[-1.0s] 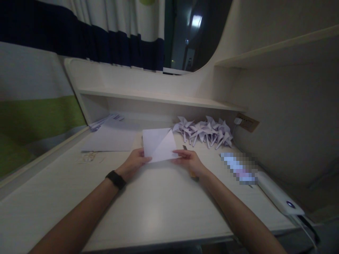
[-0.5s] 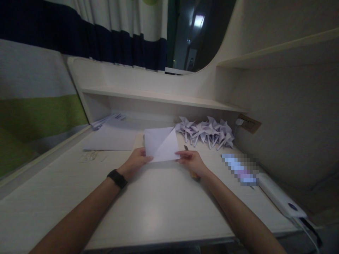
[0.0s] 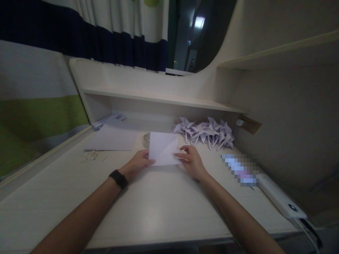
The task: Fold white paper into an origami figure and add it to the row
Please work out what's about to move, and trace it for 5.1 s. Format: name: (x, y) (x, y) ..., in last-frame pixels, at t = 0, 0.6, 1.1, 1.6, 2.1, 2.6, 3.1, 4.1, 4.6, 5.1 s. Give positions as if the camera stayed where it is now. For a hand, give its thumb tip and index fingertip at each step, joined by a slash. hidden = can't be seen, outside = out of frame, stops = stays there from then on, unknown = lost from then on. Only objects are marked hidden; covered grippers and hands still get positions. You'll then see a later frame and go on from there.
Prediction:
white square paper for a pinwheel: (164, 149) (164, 160) (164, 165) (163, 170) (164, 172) (164, 173) (166, 172) (168, 174) (168, 174) (167, 169)
left hand: (157, 164)/(162, 156) (139, 147)/(135, 152) (110, 153)/(111, 154) (110, 156)/(111, 153) (110, 159)/(114, 158) (111, 165)/(113, 167) (149, 160)/(151, 160) (168, 177)/(167, 176) (168, 178)/(167, 176) (170, 175)/(170, 175)
right hand: (180, 158)/(174, 155) (174, 165)/(173, 167) (175, 163)/(177, 165) (175, 168)/(175, 168) (178, 175)/(175, 173) (182, 175)/(176, 174) (183, 172)/(176, 171) (181, 165)/(178, 158) (176, 168)/(173, 165) (176, 164)/(173, 164)

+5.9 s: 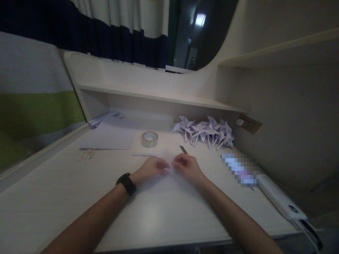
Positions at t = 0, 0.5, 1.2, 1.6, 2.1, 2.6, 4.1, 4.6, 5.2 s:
white square paper for a pinwheel: (166, 171) (165, 175) (165, 176) (165, 176) (165, 176) (165, 175) (163, 162) stops
right hand: (173, 164)/(173, 165) (175, 167)/(170, 169) (177, 168)/(171, 170) (177, 169)/(171, 171) (176, 172)/(175, 175) (173, 171)/(169, 173) (173, 167)/(172, 168) (173, 167)/(172, 168) (175, 174)/(174, 173)

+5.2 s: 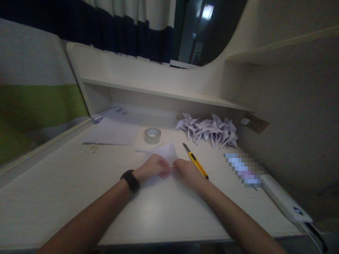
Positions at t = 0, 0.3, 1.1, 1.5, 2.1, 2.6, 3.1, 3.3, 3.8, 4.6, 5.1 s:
white square paper for a pinwheel: (166, 159) (166, 158) (167, 158) (166, 158) (166, 160) (164, 167) (164, 167) (164, 169) (165, 177) (164, 183) (161, 184)
left hand: (174, 170)/(169, 173) (174, 169)/(170, 171) (174, 168)/(170, 171) (174, 168)/(171, 172) (174, 167)/(172, 171) (164, 154)/(165, 155) (169, 155)/(174, 146) (167, 156)/(171, 151) (164, 156)/(167, 154) (165, 167)/(167, 166) (167, 171)/(169, 161)

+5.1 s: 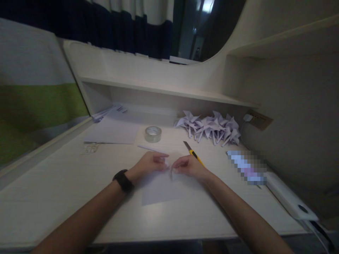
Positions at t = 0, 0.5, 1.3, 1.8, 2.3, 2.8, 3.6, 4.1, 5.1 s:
white square paper for a pinwheel: (162, 182) (160, 182) (161, 181) (160, 181) (160, 181) (160, 181) (160, 180) (160, 178) (158, 173)
left hand: (168, 169)/(170, 159) (168, 169)/(169, 160) (169, 171)/(169, 162) (170, 169)/(169, 162) (169, 168)/(168, 161) (169, 168)/(164, 160) (170, 168)/(167, 161) (171, 169)/(167, 160) (148, 164)/(150, 154)
right hand: (174, 172)/(172, 168) (173, 173)/(172, 170) (171, 174)/(171, 169) (170, 170)/(169, 164) (170, 170)/(169, 164) (169, 172)/(169, 165) (169, 170)/(170, 164) (170, 168)/(170, 161) (172, 165)/(171, 166)

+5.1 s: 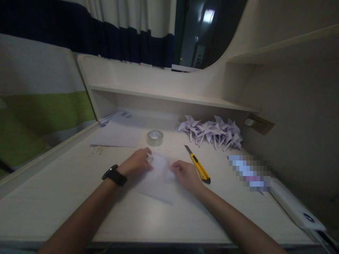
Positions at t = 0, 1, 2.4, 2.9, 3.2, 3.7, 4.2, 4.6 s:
white square paper for a pinwheel: (159, 176) (158, 175) (162, 169) (165, 167) (166, 165) stops
left hand: (150, 167)/(152, 157) (153, 168)/(154, 154) (161, 159)/(163, 161) (165, 164)/(165, 157) (164, 164)/(165, 157) (163, 165)/(165, 158) (165, 166)/(168, 155) (167, 165)/(168, 155)

